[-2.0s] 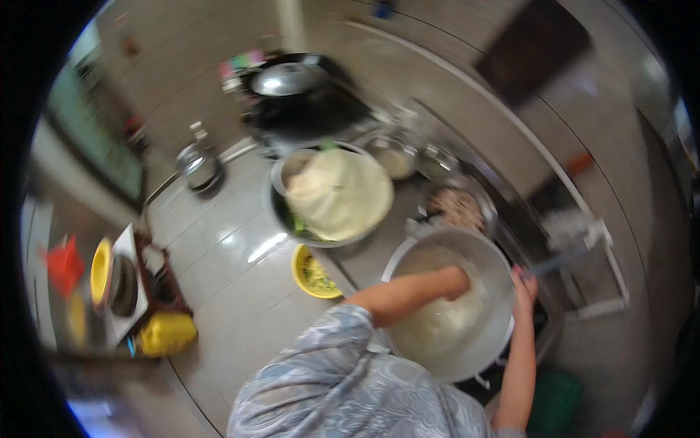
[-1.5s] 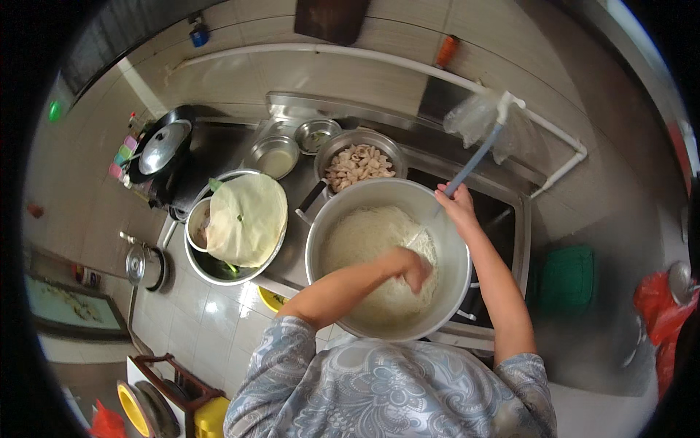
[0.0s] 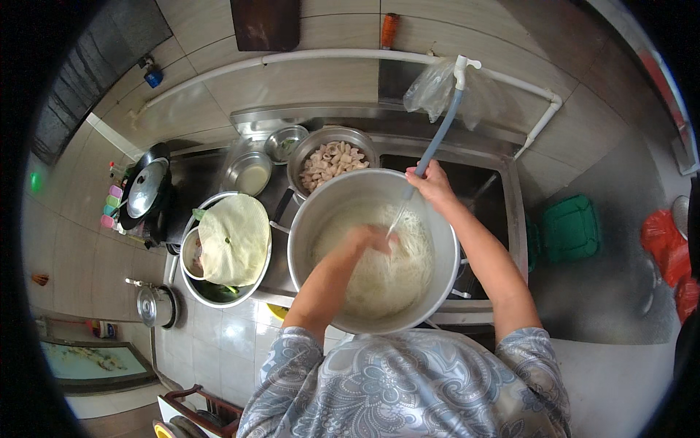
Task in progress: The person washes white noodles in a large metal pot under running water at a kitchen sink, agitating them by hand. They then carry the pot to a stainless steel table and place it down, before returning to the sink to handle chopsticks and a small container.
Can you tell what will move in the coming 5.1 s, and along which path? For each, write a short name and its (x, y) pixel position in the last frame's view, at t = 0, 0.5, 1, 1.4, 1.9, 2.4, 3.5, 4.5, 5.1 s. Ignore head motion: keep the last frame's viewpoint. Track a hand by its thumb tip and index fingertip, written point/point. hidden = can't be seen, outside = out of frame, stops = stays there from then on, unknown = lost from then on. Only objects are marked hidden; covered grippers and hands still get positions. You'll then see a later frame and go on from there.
left hand: (387, 260)/(397, 246) (366, 217)/(362, 217) (373, 223)/(374, 223) (376, 226)/(378, 226) (378, 223)/(376, 224) (372, 227)/(375, 224) (375, 207)/(373, 209) (373, 201)/(373, 200) (399, 284)/(414, 276)

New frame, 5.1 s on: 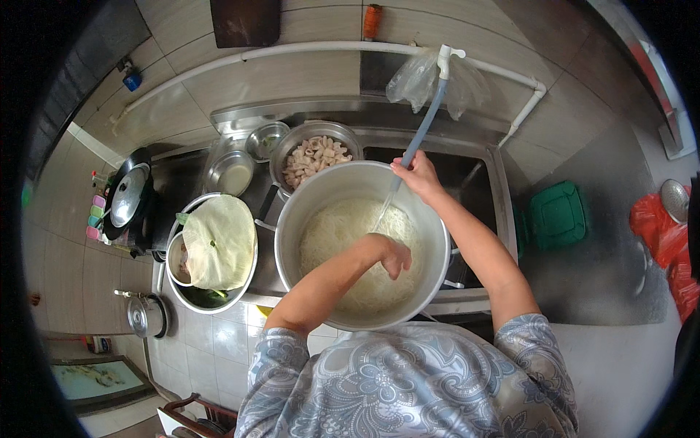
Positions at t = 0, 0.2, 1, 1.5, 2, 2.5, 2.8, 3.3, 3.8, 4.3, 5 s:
left hand: (390, 277)/(404, 268) (375, 242)/(378, 240) (366, 225)/(363, 225) (369, 226)/(365, 227) (386, 261)/(399, 255) (349, 233)/(354, 219) (358, 223)/(363, 211) (365, 229)/(364, 222) (363, 228)/(363, 219) (384, 248)/(390, 239) (346, 258)/(351, 243)

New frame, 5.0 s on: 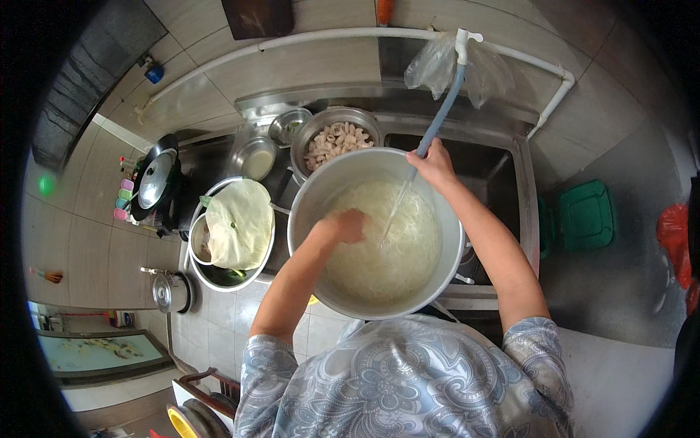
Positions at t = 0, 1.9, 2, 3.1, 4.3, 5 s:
left hand: (362, 245)/(369, 229) (361, 222)/(368, 214) (360, 222)/(368, 214) (359, 246)/(362, 239) (372, 202)/(379, 197) (364, 196)/(362, 196)

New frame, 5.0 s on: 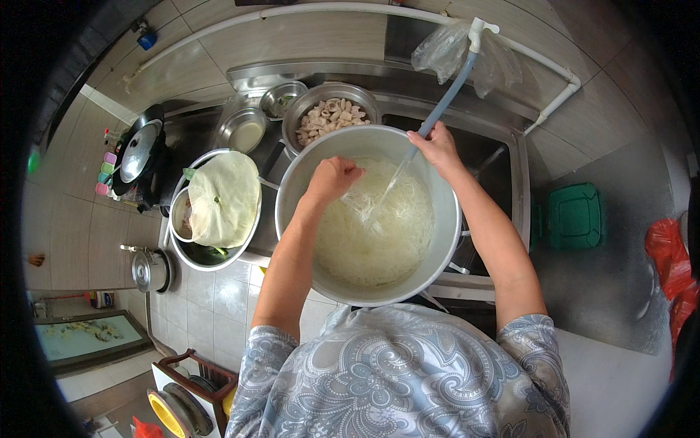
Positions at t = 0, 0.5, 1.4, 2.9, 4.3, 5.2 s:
left hand: (358, 175)/(356, 175) (351, 196)/(359, 184) (351, 199)/(358, 188) (367, 206)/(366, 205) (342, 217)/(348, 208) (363, 185)/(370, 174)

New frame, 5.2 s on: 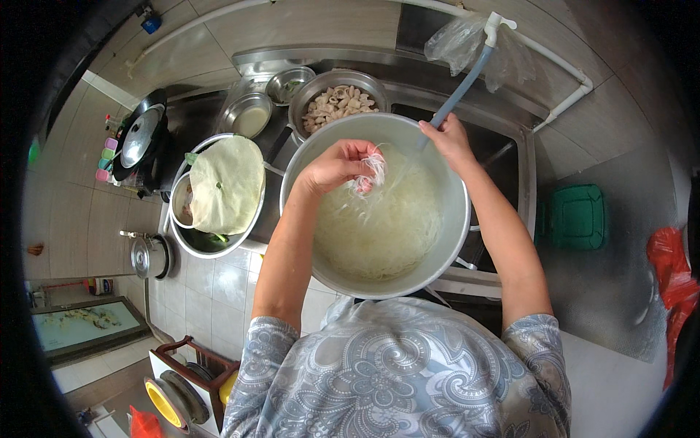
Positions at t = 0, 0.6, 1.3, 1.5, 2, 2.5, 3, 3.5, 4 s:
left hand: (372, 174)/(380, 163) (373, 180)/(384, 168) (350, 168)/(358, 154) (377, 169)/(380, 161) (391, 161)/(418, 138) (389, 163)/(424, 143) (391, 162)/(426, 143) (389, 164)/(424, 145) (414, 183)/(445, 162)
right hand: (418, 123)/(431, 121) (419, 124)/(433, 120) (419, 124)/(432, 120) (418, 126)/(433, 121) (415, 127)/(431, 124) (476, 71)/(494, 69) (485, 28)/(497, 33) (482, 139)/(486, 136) (473, 246)/(477, 242)

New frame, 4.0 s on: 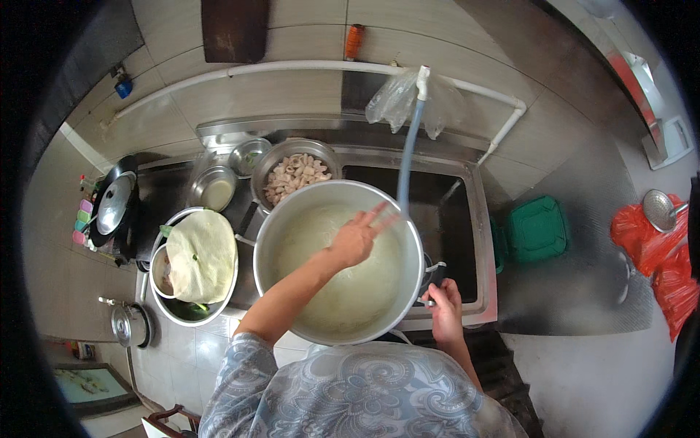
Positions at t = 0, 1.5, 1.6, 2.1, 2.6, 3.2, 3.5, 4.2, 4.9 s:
large metal pot with black handles: (338, 263) (297, 345) (285, 368) outside outside outside hidden hidden hidden
white noodles: (341, 276) (298, 362) (287, 384) outside outside outside hidden hidden hidden
blue-grey water hose: (407, 157) (406, 208) (406, 208) hidden hidden hidden hidden hidden hidden
left hand: (370, 238)/(394, 215) (228, 388)/(207, 373) (227, 412)/(206, 399) outside outside unknown
right hand: (431, 284)/(435, 280) (389, 299)/(389, 297) (371, 333)/(372, 328) outside outside unknown

